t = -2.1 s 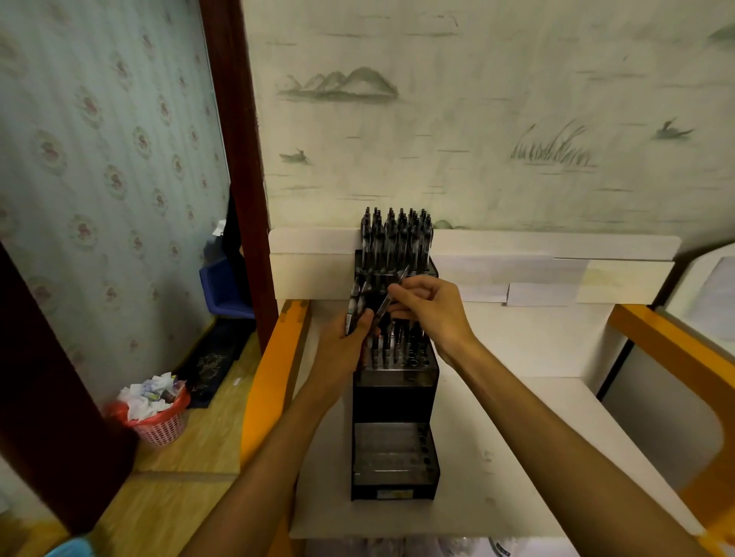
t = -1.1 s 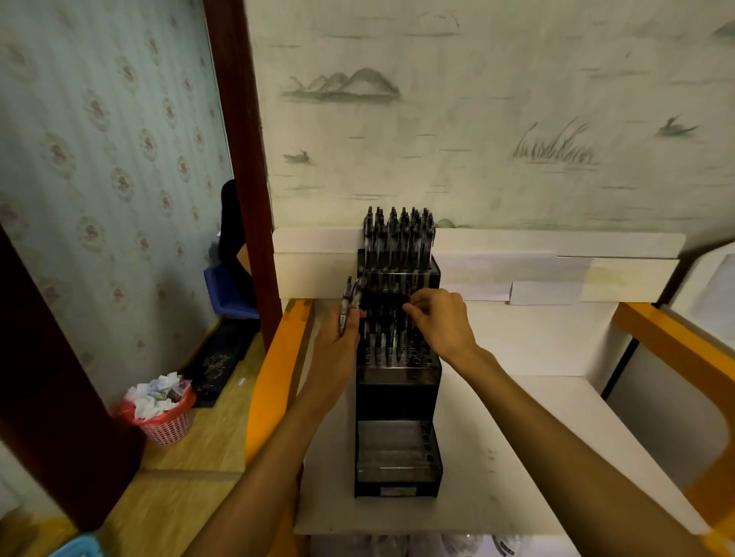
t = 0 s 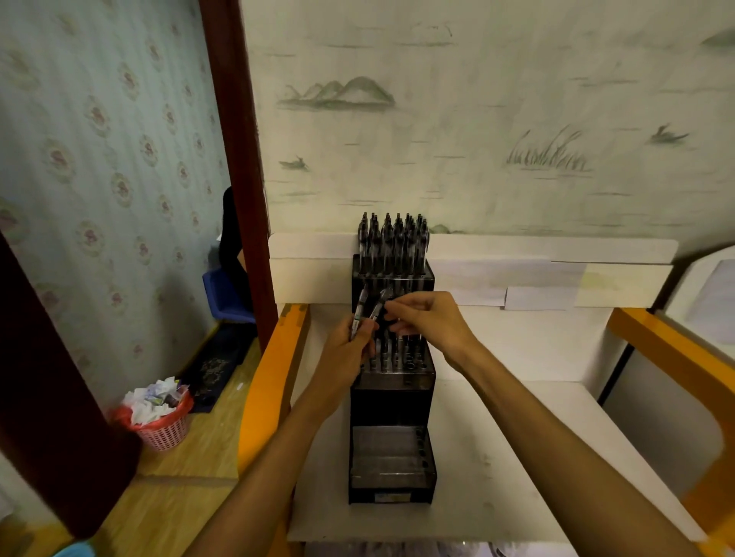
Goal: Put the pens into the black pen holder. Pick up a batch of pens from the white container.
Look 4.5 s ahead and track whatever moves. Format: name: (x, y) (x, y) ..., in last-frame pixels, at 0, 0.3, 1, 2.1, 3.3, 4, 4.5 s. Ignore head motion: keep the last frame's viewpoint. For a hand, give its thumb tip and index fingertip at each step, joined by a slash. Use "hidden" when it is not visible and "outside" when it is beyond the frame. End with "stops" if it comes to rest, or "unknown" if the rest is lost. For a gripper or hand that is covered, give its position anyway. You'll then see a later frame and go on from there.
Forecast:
small bunch of black pens: (359, 311) (366, 314) (355, 308) (390, 317) (422, 326) hidden hidden
black pen: (378, 308) (391, 314) (416, 326) hidden hidden hidden hidden
left hand: (368, 319)/(378, 325) (375, 317)/(389, 325) (356, 318)/(356, 337) (394, 324)/(397, 330) (374, 326)/(366, 321) (464, 337)/(460, 325) outside
right hand: (389, 305)/(385, 305) (402, 299)/(396, 304) (416, 306)/(417, 307) (401, 301)/(399, 300) (424, 303)/(425, 300) (491, 351)/(491, 342) outside

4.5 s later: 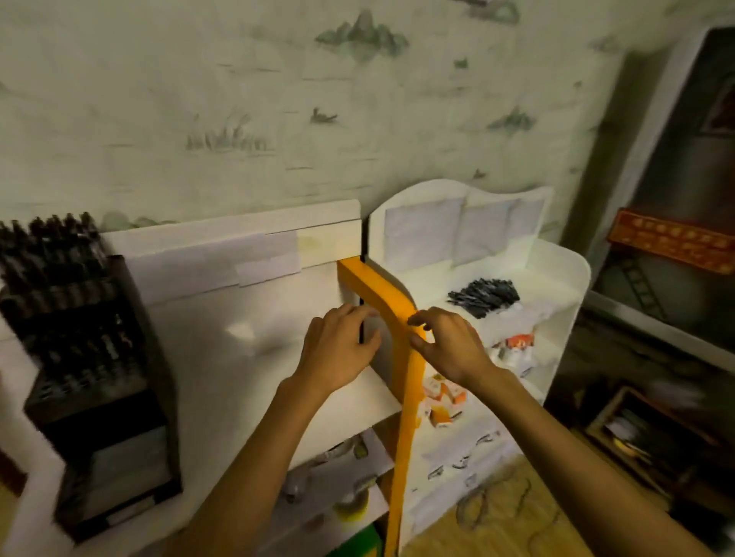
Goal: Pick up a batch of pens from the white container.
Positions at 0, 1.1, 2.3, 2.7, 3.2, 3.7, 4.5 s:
left hand: (381, 327)/(376, 310) (497, 304)/(493, 301) (460, 296)/(459, 309) (462, 300)/(452, 310) (460, 290)/(454, 303) (470, 292)/(465, 303) (470, 305)/(462, 306)
right hand: (411, 333)/(407, 322) (527, 310)/(520, 305) (504, 284)/(500, 285) (503, 284)/(498, 284) (502, 279)/(496, 279) (506, 278)/(500, 279) (499, 279)/(494, 280)

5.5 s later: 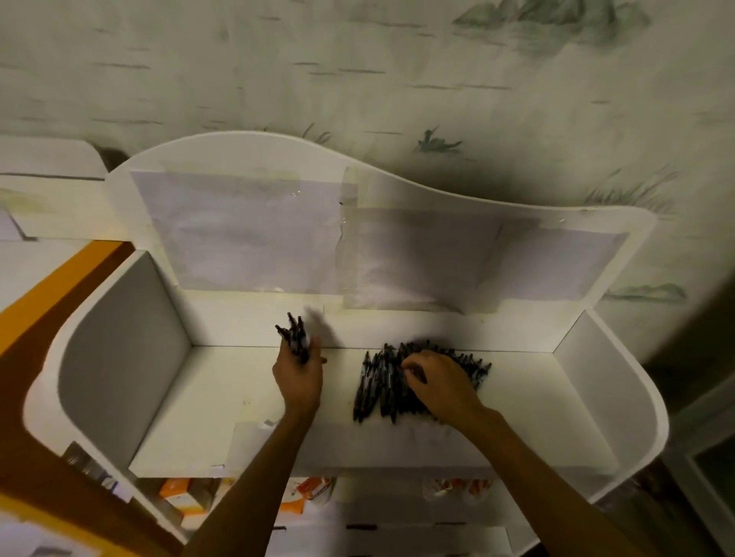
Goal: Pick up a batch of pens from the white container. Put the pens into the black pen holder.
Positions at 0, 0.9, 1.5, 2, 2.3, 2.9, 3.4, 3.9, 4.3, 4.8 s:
bunch of black pens: (296, 341) (297, 354) (274, 347) (106, 365) outside outside outside outside outside outside
left hand: (315, 336)/(305, 336) (317, 349)/(316, 358) (300, 350)/(292, 376) (144, 367)/(121, 393) outside outside outside outside outside outside
right hand: (407, 367)/(402, 363) (405, 363)/(401, 359) (370, 349)/(367, 346) (186, 328)/(183, 319) outside outside outside outside outside outside

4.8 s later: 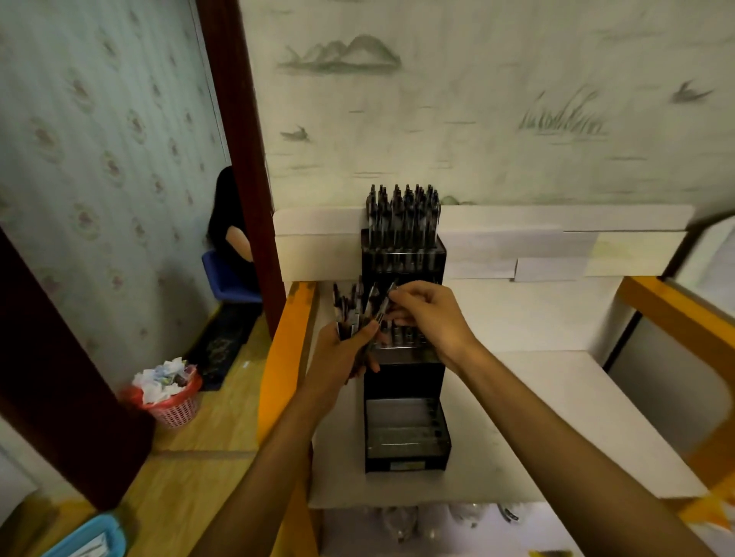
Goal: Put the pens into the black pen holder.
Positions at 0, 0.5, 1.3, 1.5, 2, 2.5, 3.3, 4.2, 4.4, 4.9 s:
bunch of black pens: (353, 314) (333, 305) (330, 297) (328, 296) (329, 296) (354, 293) (339, 283) (345, 279) (354, 283) (334, 282)
black pen: (384, 307) (385, 289) (374, 301) (374, 302) (376, 323) hidden hidden hidden hidden hidden
black pen: hidden hidden hidden hidden (357, 283) (390, 281) (395, 299) hidden hidden hidden
black pen: hidden hidden hidden hidden hidden hidden hidden (387, 266) (393, 272) (412, 282)
left hand: (373, 321)/(380, 324) (346, 315)/(339, 323) (347, 302)/(347, 316) (344, 307)/(350, 314) (347, 303)/(355, 312) (377, 295)/(383, 297) (355, 282)/(359, 292) (367, 282)/(374, 285) (381, 281)/(387, 278) (355, 279)/(353, 294)
right hand: (393, 292)/(388, 298) (392, 273)/(392, 273) (377, 281)/(377, 283) (377, 281)/(379, 283) (375, 302)/(384, 318) (393, 269)/(390, 283) (394, 284)/(400, 302) (397, 273)/(392, 268) (403, 257)/(399, 263) (414, 268)/(414, 270)

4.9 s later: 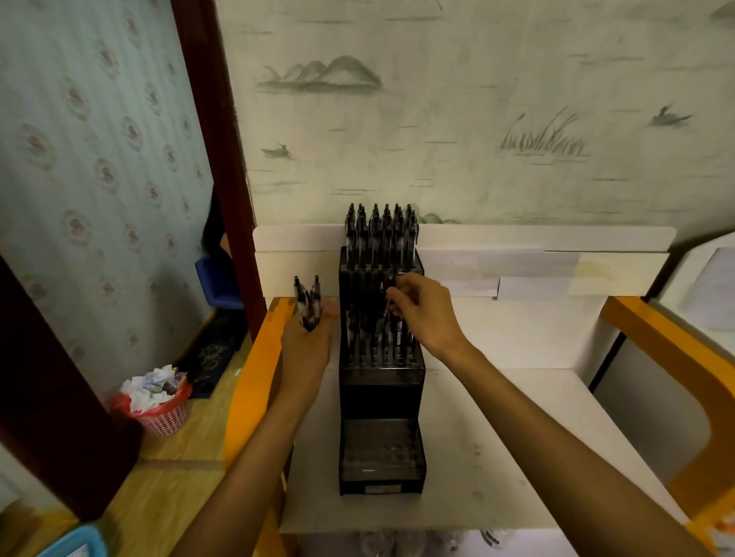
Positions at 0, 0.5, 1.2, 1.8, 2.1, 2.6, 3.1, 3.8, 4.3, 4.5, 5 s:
bunch of black pens: (308, 303) (317, 293) (328, 297) (342, 309) (344, 309) (333, 301) (335, 300) (348, 302) (377, 321) (382, 323) (409, 311)
black pen: (388, 303) (379, 313) (377, 339) hidden hidden hidden hidden hidden hidden hidden hidden
black pen: hidden hidden hidden (368, 303) (374, 307) (397, 310) (392, 318) (389, 337) hidden hidden hidden
left hand: (328, 301)/(328, 314) (328, 298)/(338, 302) (333, 306)/(346, 311) (359, 315)/(368, 317) (356, 313)/(368, 319) (336, 313)/(341, 329) (336, 311)/(345, 325) (343, 319)/(354, 329) (376, 331)/(378, 331) (381, 336)/(377, 327) (363, 332)/(355, 324)
right hand: (390, 289)/(391, 291) (377, 308)/(377, 308) (374, 328)/(378, 342) (373, 291)/(372, 291) (383, 292)/(379, 293) (397, 297)/(396, 298) (391, 305)/(390, 302) (387, 327)/(392, 340) (386, 302)/(386, 311) (395, 304)/(390, 309) (412, 295)/(405, 300)

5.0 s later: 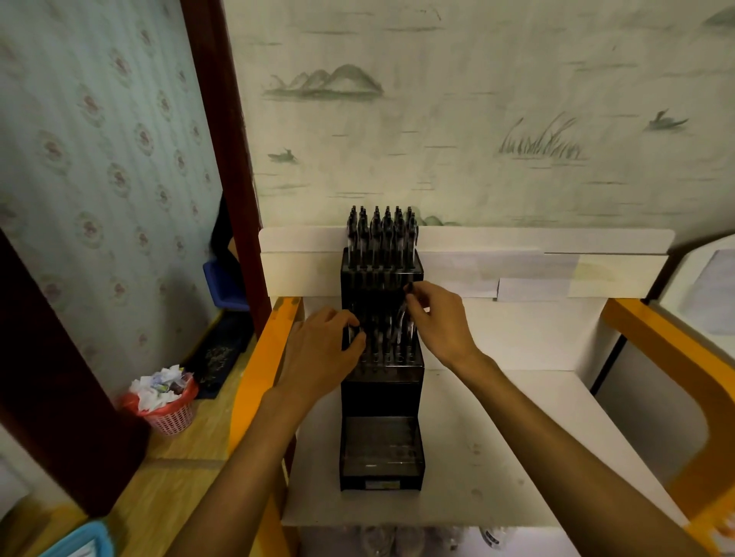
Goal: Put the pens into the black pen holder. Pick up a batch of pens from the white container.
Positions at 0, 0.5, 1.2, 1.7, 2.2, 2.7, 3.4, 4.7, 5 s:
bunch of black pens: (408, 310) (406, 318) (405, 339) hidden hidden hidden hidden hidden hidden
left hand: (363, 330)/(356, 322) (362, 332)/(357, 323) (373, 342)/(369, 331) (451, 371)/(453, 346) (709, 437)/(701, 409) outside outside outside outside
right hand: (411, 294)/(404, 299) (405, 301)/(399, 306) (402, 327)/(406, 333) (479, 366)/(479, 352) outside outside outside outside outside

